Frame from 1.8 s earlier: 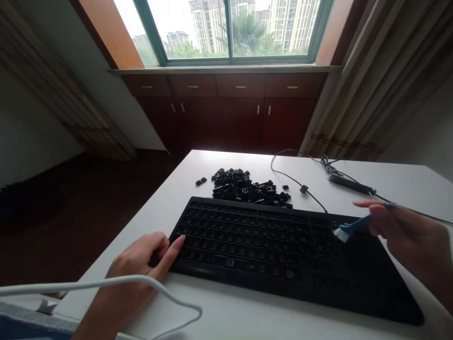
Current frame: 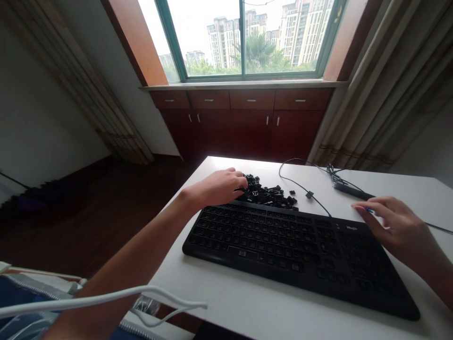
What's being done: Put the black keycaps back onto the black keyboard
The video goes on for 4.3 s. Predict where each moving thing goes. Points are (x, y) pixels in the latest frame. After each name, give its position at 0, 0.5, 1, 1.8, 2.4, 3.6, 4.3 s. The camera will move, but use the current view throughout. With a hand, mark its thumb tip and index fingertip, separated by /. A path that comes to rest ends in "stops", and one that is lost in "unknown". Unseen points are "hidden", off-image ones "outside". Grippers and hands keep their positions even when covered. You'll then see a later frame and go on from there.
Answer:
small blue cleaning brush: (368, 210) (366, 211) (368, 210) (370, 212) (369, 210) (378, 205) (308, 195)
long black keycap: hidden hidden (249, 194) (247, 192) (246, 188) (272, 201) (269, 208)
left hand: (244, 193)/(246, 191) (247, 195)/(248, 191) (246, 193)/(243, 191) (243, 194)/(253, 195) (246, 189)/(251, 193) (272, 206)/(275, 201) (266, 213)/(271, 207)
right hand: (359, 215)/(359, 207) (358, 218)/(356, 210) (361, 215)/(357, 208) (360, 217)/(358, 210) (366, 214)/(362, 209) (382, 206)/(379, 202) (315, 212)/(306, 203)

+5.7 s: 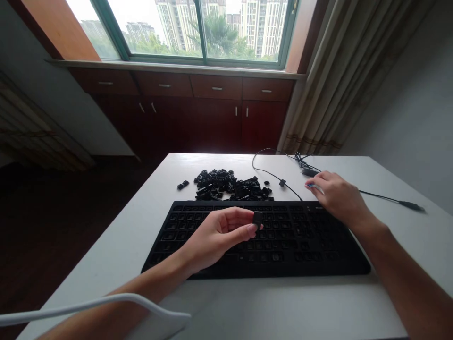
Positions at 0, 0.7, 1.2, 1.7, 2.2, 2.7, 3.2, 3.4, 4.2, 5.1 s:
long black keycap: (258, 220) (262, 235) (267, 216) (298, 215) (298, 227) stops
left hand: (258, 230)/(259, 219) (263, 238)/(265, 231) (258, 234)/(260, 215) (265, 295)/(270, 287) (263, 282)/(273, 277) stops
right hand: (311, 186)/(308, 186) (270, 249)/(263, 225) (277, 225)/(272, 206) (307, 226)/(304, 216) (308, 236)/(305, 230) (309, 238)/(304, 231) (312, 235)/(307, 230) (313, 235)/(308, 229) (311, 236)/(308, 235) (311, 239)/(301, 236)

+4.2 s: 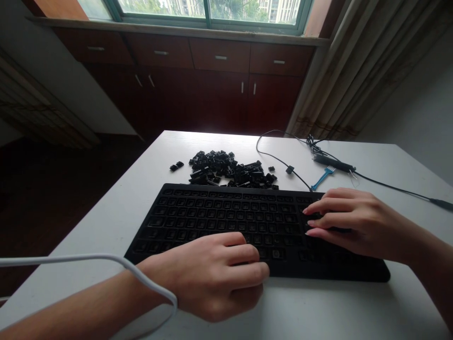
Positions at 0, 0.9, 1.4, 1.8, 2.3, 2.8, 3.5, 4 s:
right hand: (320, 234)/(316, 233) (320, 238)/(309, 234) (324, 227)/(309, 222) (316, 237)/(307, 218) (316, 236)/(309, 225) (314, 243)/(302, 221) (307, 255)/(301, 221) (316, 236)/(301, 223)

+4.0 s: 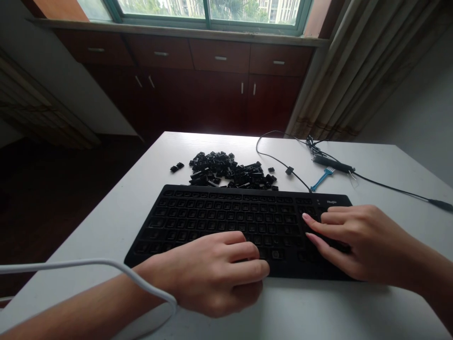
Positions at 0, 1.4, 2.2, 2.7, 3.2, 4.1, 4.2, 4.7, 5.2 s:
long black keycap: (306, 227) (307, 223) (315, 212) (314, 208) (313, 206) (309, 228) (309, 227) (311, 221) (312, 217)
left hand: (257, 284)/(269, 281) (256, 282)/(264, 283) (254, 278)/(269, 279) (250, 277)/(263, 281) (253, 273)/(264, 284) (254, 281)/(264, 282) stops
right hand: (314, 236)/(299, 223) (314, 237)/(309, 217) (322, 225)/(317, 206) (321, 221)/(317, 205) (320, 218)/(313, 200) (324, 251)/(309, 224) (323, 251)/(310, 223) (322, 236)/(314, 212) (325, 231)/(317, 208)

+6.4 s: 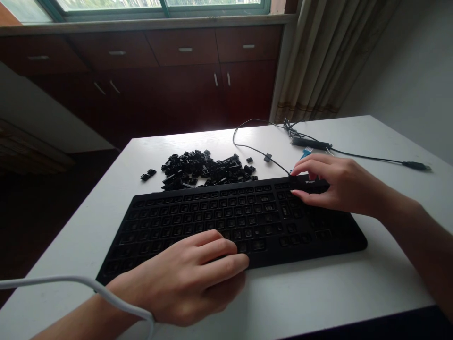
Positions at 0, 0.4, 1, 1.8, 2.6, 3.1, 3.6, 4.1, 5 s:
long black keycap: (292, 182) (292, 185) (317, 146) (320, 146) (319, 148) (318, 151) (314, 154) (319, 151) (332, 136)
left hand: (235, 277)/(246, 278) (235, 280)/(244, 279) (236, 277)/(249, 278) (237, 276)/(252, 275) (235, 276)/(249, 277) (234, 277)/(249, 277) (234, 276)/(248, 276) (232, 275)/(253, 268) (138, 157)/(140, 149)
right hand: (299, 193)/(295, 177) (299, 199)/(293, 182) (330, 141)/(305, 150) (333, 143)/(304, 146) (334, 142)/(306, 147) (333, 144)/(302, 149) (329, 148)/(299, 154) (333, 144)/(304, 150) (346, 126)/(328, 139)

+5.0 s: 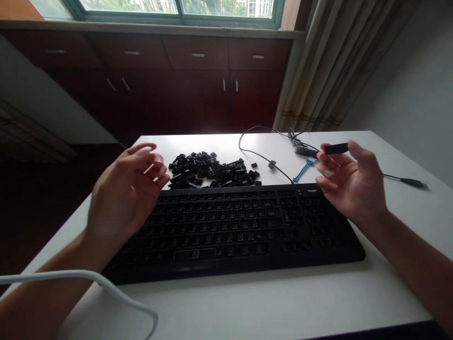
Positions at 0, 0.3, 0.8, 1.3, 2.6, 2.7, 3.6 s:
long black keycap: (336, 148) (335, 149) (335, 150) (337, 150) (323, 161) (318, 165) (323, 158)
left hand: (154, 155)/(155, 147) (122, 142)/(121, 155) (135, 151)/(130, 163) (139, 151)/(135, 164) stops
right hand: (350, 141)/(332, 151) (350, 142)/(328, 150) (349, 144)/(326, 152) (351, 143)/(329, 152) (335, 156)/(310, 158) (331, 159)/(306, 160) (338, 153)/(310, 154)

